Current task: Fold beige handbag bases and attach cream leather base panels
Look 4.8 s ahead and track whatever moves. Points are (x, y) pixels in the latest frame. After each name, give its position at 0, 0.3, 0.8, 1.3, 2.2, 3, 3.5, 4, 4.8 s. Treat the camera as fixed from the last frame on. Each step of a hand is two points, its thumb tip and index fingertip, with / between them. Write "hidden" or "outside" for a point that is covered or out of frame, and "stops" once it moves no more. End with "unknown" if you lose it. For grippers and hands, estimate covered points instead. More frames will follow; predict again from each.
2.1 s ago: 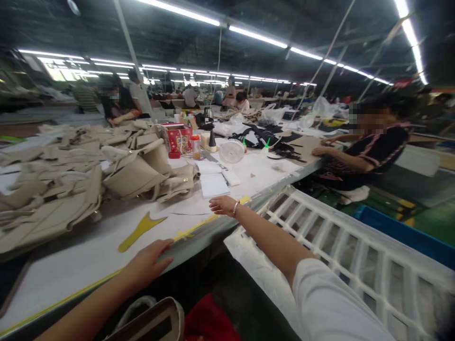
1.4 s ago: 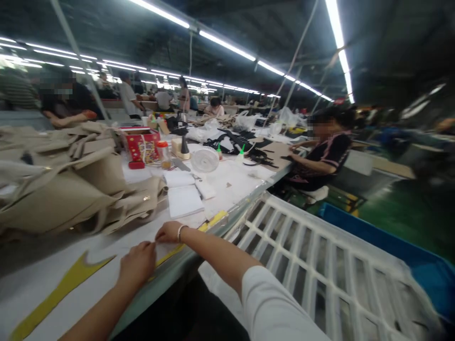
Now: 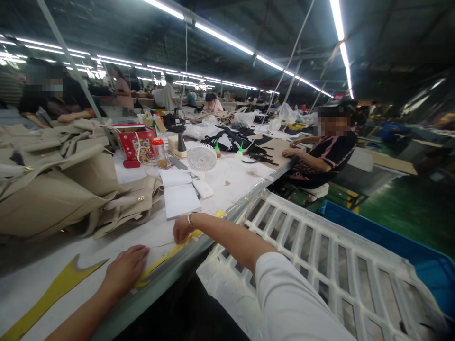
right hand: (182, 243)/(179, 244) (196, 232)/(193, 233) (172, 240)/(170, 239) (217, 199)/(216, 200) (169, 328)/(168, 324) unknown

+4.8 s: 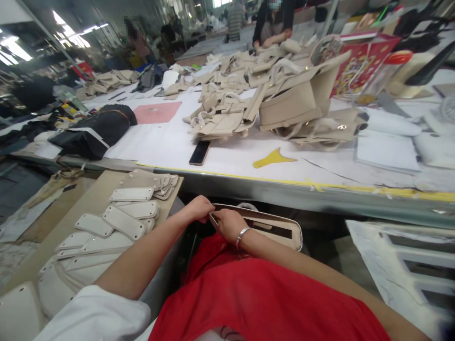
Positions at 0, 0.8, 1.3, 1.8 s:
right hand: (214, 218)/(213, 221) (289, 225)/(295, 218) (291, 218)/(271, 224) (295, 226)/(292, 241)

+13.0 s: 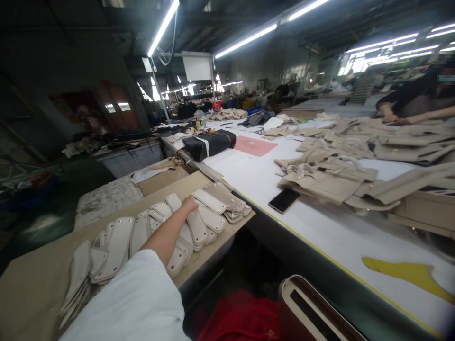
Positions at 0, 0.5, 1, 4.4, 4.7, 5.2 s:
cream leather base panel with studs: hidden (188, 215) (280, 226) (324, 242) stops

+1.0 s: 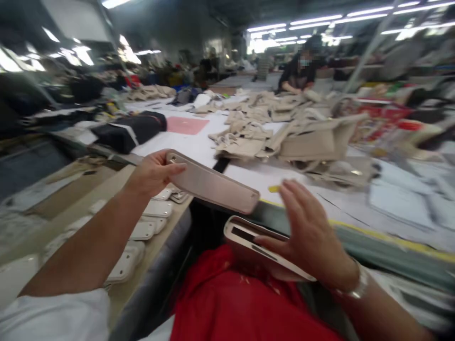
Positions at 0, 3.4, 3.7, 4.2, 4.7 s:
cream leather base panel with studs: (212, 184) (249, 187) stops
beige lining insert with oval base: hidden hidden (395, 280) (283, 220) (263, 228)
left hand: (189, 168)/(186, 162) (407, 305)/(391, 243) (351, 244)/(332, 235) (257, 219)/(253, 218) (242, 225)/(242, 223)

